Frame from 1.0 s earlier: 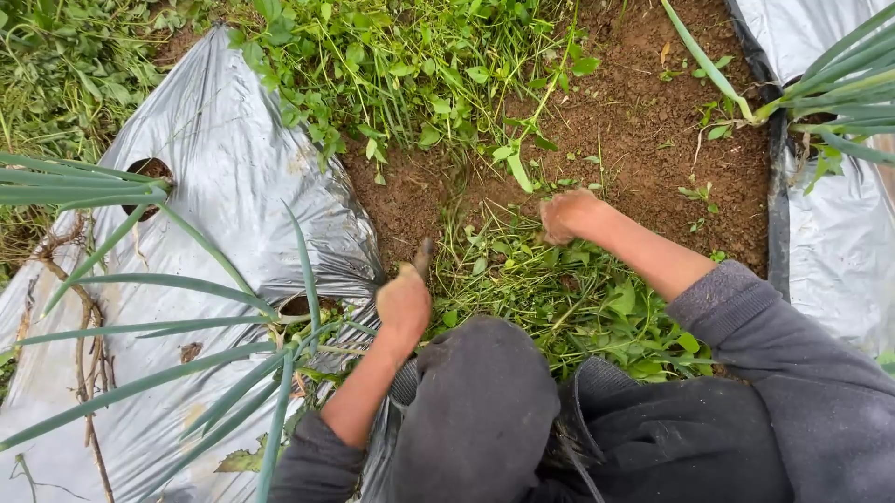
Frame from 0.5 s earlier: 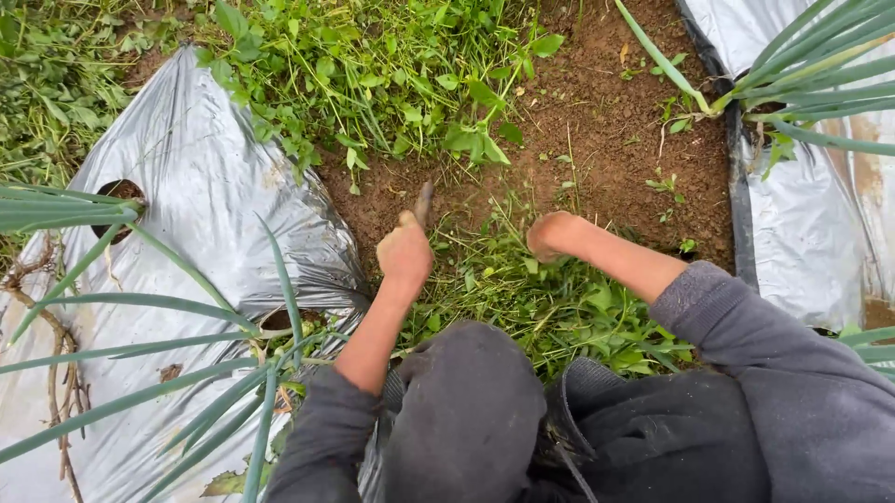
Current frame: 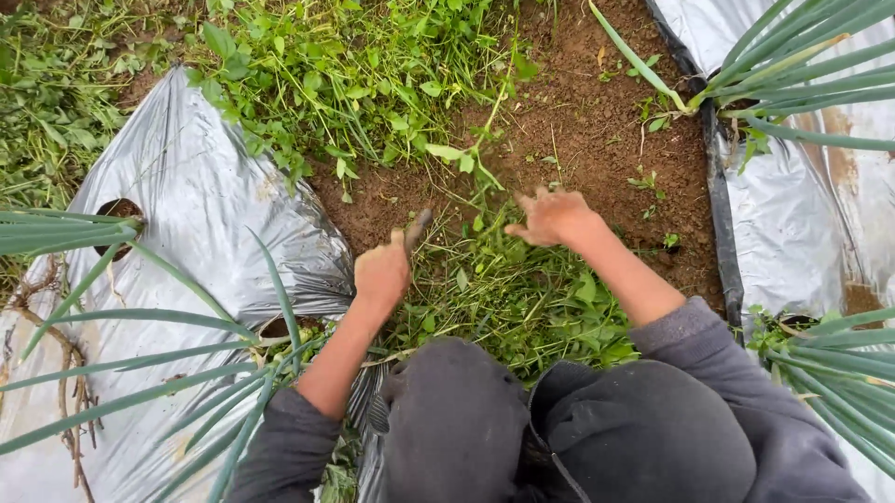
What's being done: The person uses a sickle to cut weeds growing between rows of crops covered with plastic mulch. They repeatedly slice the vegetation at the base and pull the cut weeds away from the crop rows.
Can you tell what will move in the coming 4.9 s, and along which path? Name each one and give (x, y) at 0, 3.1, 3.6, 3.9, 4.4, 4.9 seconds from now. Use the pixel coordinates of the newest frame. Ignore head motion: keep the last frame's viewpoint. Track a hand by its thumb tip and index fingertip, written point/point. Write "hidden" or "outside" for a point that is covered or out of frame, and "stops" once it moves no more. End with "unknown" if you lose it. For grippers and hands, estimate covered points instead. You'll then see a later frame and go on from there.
sickle with wooden handle: (415, 232) (209, 438) (102, 294) (185, 339) (264, 366) (328, 237)
left hand: (406, 253)/(404, 235) outside (153, 421)/(115, 420) (237, 424)/(221, 428) (302, 440)/(271, 450) (331, 267)/(305, 265)

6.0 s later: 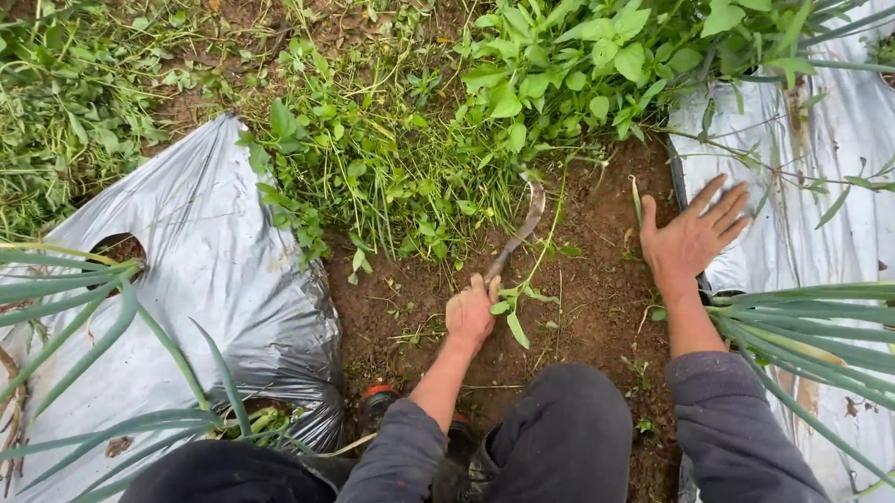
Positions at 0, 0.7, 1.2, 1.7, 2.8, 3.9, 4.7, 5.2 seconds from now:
sickle with wooden handle: (501, 261) (489, 218) (531, 205) (513, 202) (550, 228) (532, 214) (509, 291) (524, 302)
left hand: (495, 280)/(483, 291) (493, 243)/(492, 261) (530, 224)/(524, 258) (514, 223)/(509, 257) (536, 260)/(545, 251) (534, 240)/(527, 266) (505, 319)/(497, 340) (521, 319)/(520, 345)
right hand: (653, 193)/(728, 173) (653, 196)/(712, 170) stops

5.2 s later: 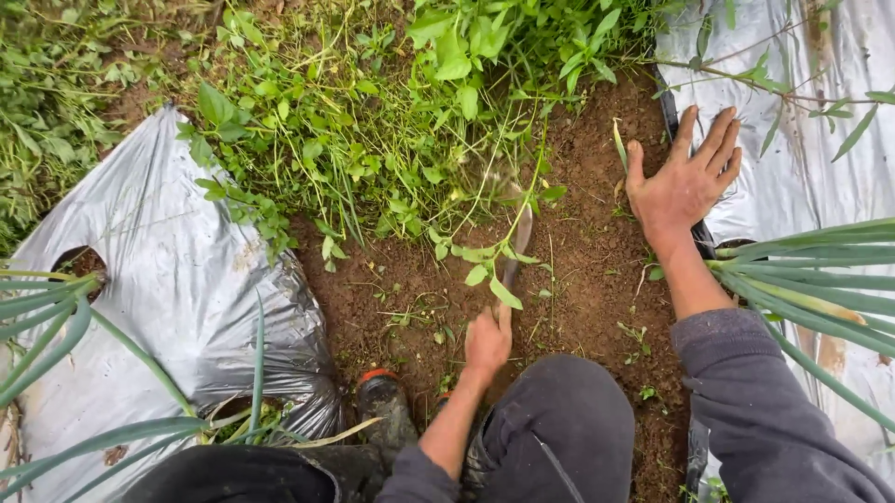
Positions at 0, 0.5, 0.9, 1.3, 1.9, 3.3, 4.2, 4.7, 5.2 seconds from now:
sickle with wooden handle: (509, 270) (499, 236) (481, 193) (452, 188) (444, 176) (476, 276) (330, 170) (439, 198) (476, 178)
bunch of long leafy weed stems: (517, 219) (517, 219) (517, 219) (517, 219) (517, 219) (517, 219) (519, 220) (632, 163) (629, 152)
left hand: (506, 289)/(509, 315) (498, 237)/(500, 271) (484, 217)/(478, 252) (457, 203)/(460, 243) (443, 187)/(443, 224) (470, 306)/(450, 340) (364, 251)/(345, 288) (437, 241)/(416, 258) (481, 211)/(478, 237)
right hand: (634, 133)/(698, 96) (631, 136)/(694, 100) (631, 136)/(692, 102) (635, 138)/(696, 101) (635, 137)/(696, 98) (603, 140)/(644, 104) (498, 217)/(483, 203) (635, 170)/(632, 133) (612, 190)/(618, 154)

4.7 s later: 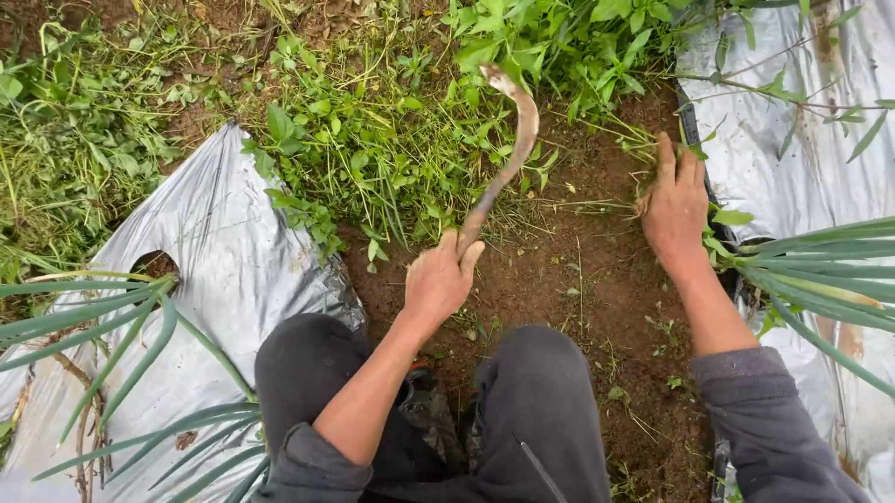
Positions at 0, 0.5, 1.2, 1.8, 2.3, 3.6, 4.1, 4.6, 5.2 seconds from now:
sickle with wooden handle: (482, 207) (507, 188) (513, 235) (503, 288) (529, 266) (442, 279) (476, 263) (486, 284) (532, 280)
bunch of long leafy weed stems: (668, 175) (660, 165) (664, 177) (665, 171) (667, 171) (589, 220) (594, 235) (633, 218) (630, 219)
left hand: (483, 246)/(460, 262) (513, 219)/(508, 243) (514, 255)/(506, 280) (506, 313)/(496, 336) (534, 271)/(526, 295) (455, 310)/(457, 335) (477, 293)/(455, 297) (489, 310)/(473, 318) (529, 297)/(514, 319)
right hand: (661, 179)/(659, 146) (637, 198)/(644, 164) (634, 198)/(647, 164) (630, 196)/(646, 166) (632, 198)/(648, 166) (472, 256)/(479, 200) (562, 282)/(554, 254) (599, 257)/(610, 216) (599, 265)/(611, 222)

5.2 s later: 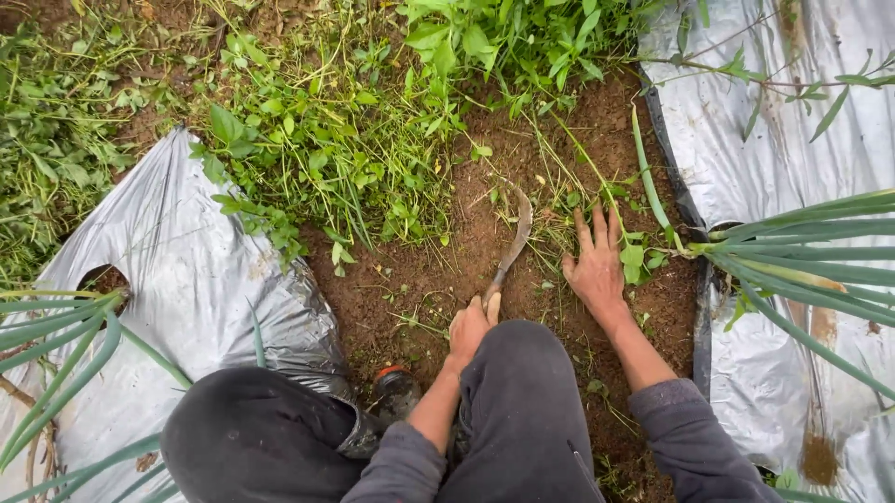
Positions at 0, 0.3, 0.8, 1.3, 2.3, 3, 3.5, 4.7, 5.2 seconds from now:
sickle with wooden handle: (501, 274) (500, 251) (445, 171) (453, 249) (422, 175) (443, 149) (413, 116) (437, 166) (434, 209)
left hand: (497, 291)/(485, 314) (504, 272)/(493, 294) (451, 200)/(449, 227) (455, 259)/(450, 281) (432, 200)/(438, 229) (447, 172)/(447, 203) (423, 133)/(430, 164) (438, 165)/(449, 200) (438, 226)/(450, 259)

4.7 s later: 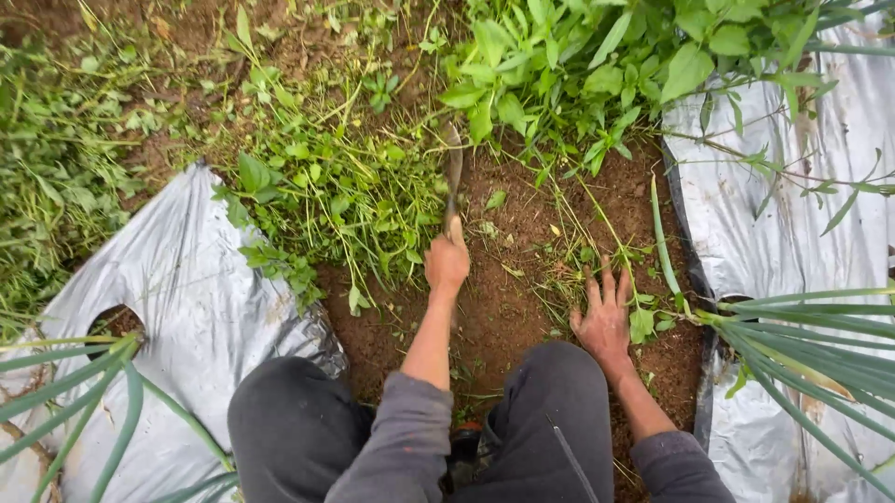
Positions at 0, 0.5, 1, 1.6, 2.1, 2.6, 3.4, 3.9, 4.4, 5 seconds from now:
sickle with wooden handle: (452, 207) (451, 255) (469, 240) (411, 201) (456, 291) (429, 217) (420, 283) (363, 357) (404, 249) (442, 309)
handful of weed clippings: hidden hidden hidden hidden hidden hidden (473, 235) (427, 243) (460, 227) (542, 272)
left hand: (454, 208)/(462, 240) (454, 273)/(464, 304) (471, 271)/(486, 310) (416, 242)/(396, 232) (461, 322)/(439, 302) (432, 246)/(412, 231) (416, 325)/(407, 302) (397, 386)/(377, 387) (406, 291)/(388, 273) (458, 353)/(432, 341)
right hand: (577, 302)/(583, 262) (575, 304)/(581, 263) (576, 304)/(584, 265) (575, 299)/(582, 262) (574, 299)/(581, 264) (568, 302)/(577, 265) (523, 282)/(525, 256) (413, 217)/(438, 183) (472, 212)/(469, 200) (533, 291)/(544, 269)

